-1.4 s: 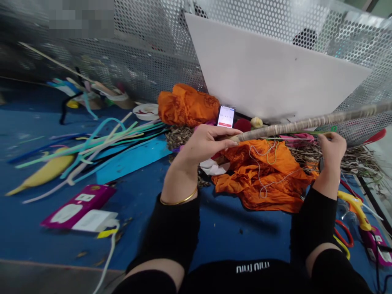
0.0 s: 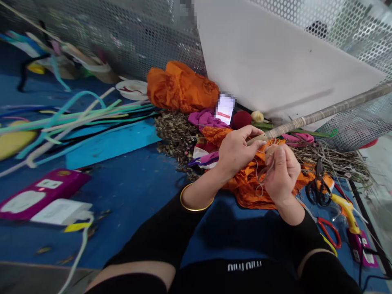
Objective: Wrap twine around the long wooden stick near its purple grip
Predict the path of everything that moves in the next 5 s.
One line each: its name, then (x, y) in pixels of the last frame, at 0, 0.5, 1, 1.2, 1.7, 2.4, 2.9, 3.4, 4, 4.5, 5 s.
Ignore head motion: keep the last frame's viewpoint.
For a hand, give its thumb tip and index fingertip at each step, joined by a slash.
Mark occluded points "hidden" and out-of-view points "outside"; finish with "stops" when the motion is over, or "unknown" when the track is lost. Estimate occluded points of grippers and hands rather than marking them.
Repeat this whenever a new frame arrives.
long wooden stick with purple grip: (288, 127) (283, 124) (283, 135) (276, 141) (269, 149) (266, 137) (263, 143) (279, 124) (263, 129) (266, 138) (263, 138)
thin beige twine: (267, 159) (265, 156) (270, 160) (270, 161) (270, 166) (276, 152) (271, 156) (276, 146) (270, 151) (269, 154) (268, 157)
left hand: (263, 142)/(263, 137) (254, 137)/(258, 130) (258, 143)/(260, 135) (259, 147)/(261, 141) (257, 150)/(261, 146) (251, 141)/(256, 134) (240, 142)/(246, 137) (238, 137)/(240, 130) (229, 132)/(234, 125) (231, 137)/(236, 133) (230, 139)/(233, 133)
right hand: (278, 147)/(268, 166) (280, 148)/(273, 159) (289, 143)/(282, 155) (289, 142)/(282, 153) (284, 135)/(280, 149) (353, 132)/(344, 143) (355, 135)/(350, 143) (348, 135)/(344, 144) (378, 149)/outside (375, 147)/(386, 140) (365, 142)/(367, 139)

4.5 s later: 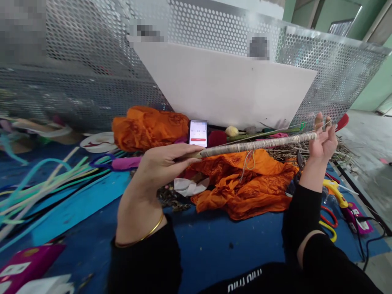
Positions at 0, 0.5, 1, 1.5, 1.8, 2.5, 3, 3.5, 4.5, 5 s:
long wooden stick with purple grip: (236, 148) (233, 149) (238, 114) (238, 116) (240, 115) (241, 119) (253, 135) (249, 145) (247, 153) (227, 143)
thin beige twine: (250, 160) (250, 164) (244, 160) (232, 156) (229, 163) (236, 164) (234, 164) (237, 162) (242, 167) (250, 158)
left hand: (199, 157)/(205, 152) (199, 160)/(203, 153) (217, 147)/(219, 138) (226, 145)/(228, 141) (230, 144)/(232, 144) (231, 151)/(232, 145) (234, 154)/(234, 151) (236, 157)/(236, 154) (233, 160)/(240, 157) (208, 153)/(211, 146)
right hand: (332, 126)/(337, 118) (323, 124)/(323, 122) (293, 123)/(298, 126) (226, 151)/(228, 152) (243, 147)/(241, 159) (241, 146)/(242, 160) (237, 152)/(238, 164) (240, 148)/(241, 159) (236, 142)/(242, 152) (293, 126)/(294, 134)

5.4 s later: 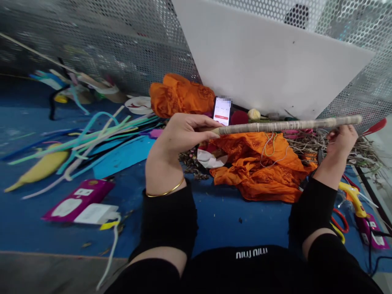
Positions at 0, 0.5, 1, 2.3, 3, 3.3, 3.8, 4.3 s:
long wooden stick with purple grip: (252, 127) (278, 108) (274, 92) (278, 130) (272, 143) (270, 142) (250, 128) (267, 111)
thin beige twine: (273, 145) (264, 145) (265, 144) (267, 149) (269, 155) (268, 158) (272, 147) hidden
left hand: (222, 136)/(224, 129) (250, 131)/(251, 125) (250, 125)/(248, 122) (257, 141)/(259, 136) (258, 146)/(259, 137) (258, 146)/(261, 143) (229, 132)/(233, 127) (232, 130)/(233, 124)
right hand: (338, 118)/(334, 125) (263, 128)/(262, 123) (300, 115)/(289, 133) (273, 137)/(263, 142) (269, 124)/(259, 129) (267, 124)/(261, 129) (337, 116)/(333, 126) unknown

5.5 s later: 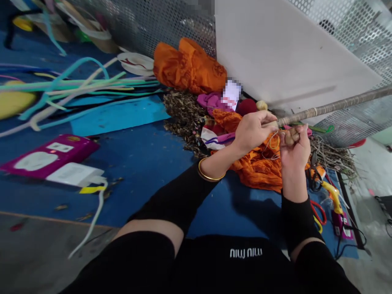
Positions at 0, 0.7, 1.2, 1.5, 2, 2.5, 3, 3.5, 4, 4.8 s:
long wooden stick with purple grip: (303, 115) (322, 151) (310, 156) (306, 155) (311, 159) (310, 159) (316, 153) (303, 145) (300, 134) (289, 152)
thin beige twine: (276, 140) (296, 153) (280, 144) (278, 142) (282, 146) (283, 146) (290, 150) (282, 149) (279, 154) (275, 150)
left hand: (275, 128)/(276, 122) (281, 163)/(286, 139) (230, 177)/(222, 193) (236, 184)/(228, 194) (235, 185)/(234, 180) (238, 187)/(229, 199) (273, 150)/(272, 143) (267, 157)/(266, 148) (265, 153)/(268, 145) (266, 155)/(264, 155)
right hand: (307, 119)/(297, 133) (316, 150)/(303, 146) (312, 154)/(302, 153) (310, 153)/(300, 151) (309, 152)/(299, 155) (307, 154)/(297, 158) (314, 151)/(303, 150) (300, 144)/(290, 144) (301, 143)/(291, 150) (281, 150)/(281, 160)

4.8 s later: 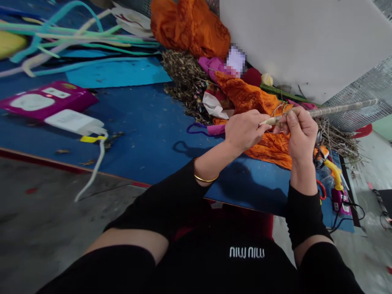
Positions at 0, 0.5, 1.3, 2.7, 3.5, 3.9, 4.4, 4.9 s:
long wooden stick with purple grip: (294, 117) (286, 129) (280, 137) (292, 98) (296, 98) (296, 105) (292, 117) (285, 127)
thin beige twine: (281, 109) (281, 115) (280, 115) (282, 124) (281, 122) (280, 120) (282, 114) (281, 114)
left hand: (269, 123)/(267, 125) (268, 132)/(264, 133) (268, 134)/(273, 134) (259, 112)/(259, 104) (269, 114)/(271, 112) (267, 120)/(268, 117) (270, 124)/(268, 125) (267, 130)/(267, 127)
right hand: (286, 109)/(286, 121) (297, 107)/(297, 115) (287, 105)/(286, 111) (350, 129)/(356, 127) unknown

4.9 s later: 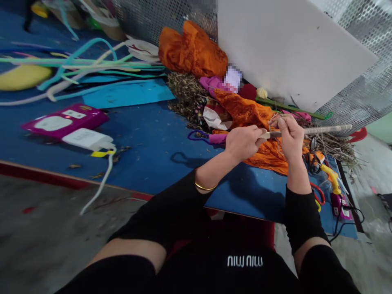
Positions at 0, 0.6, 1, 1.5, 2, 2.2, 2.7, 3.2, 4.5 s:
long wooden stick with purple grip: (279, 134) (280, 136) (269, 124) (265, 134) (289, 115) (294, 112) (290, 112) (286, 118) (275, 137)
thin beige twine: (274, 123) (276, 122) (281, 128) (276, 125) (274, 135) (274, 126) (270, 128) (270, 125) (273, 123)
left hand: (263, 138)/(263, 135) (262, 139)/(266, 134) (249, 127)/(254, 120) (239, 132)/(243, 127) (258, 126)/(259, 119) (259, 125)/(263, 118) (261, 125)/(266, 120) (261, 129)/(263, 127) (261, 139)/(263, 135)
right hand: (279, 117)/(273, 128) (272, 119)/(269, 129) (315, 123)/(313, 128) (347, 132)/(348, 138) (304, 123)/(304, 118) (265, 129)/(265, 125) (282, 123)/(274, 139) (274, 120)/(271, 138) (272, 119)/(272, 133)

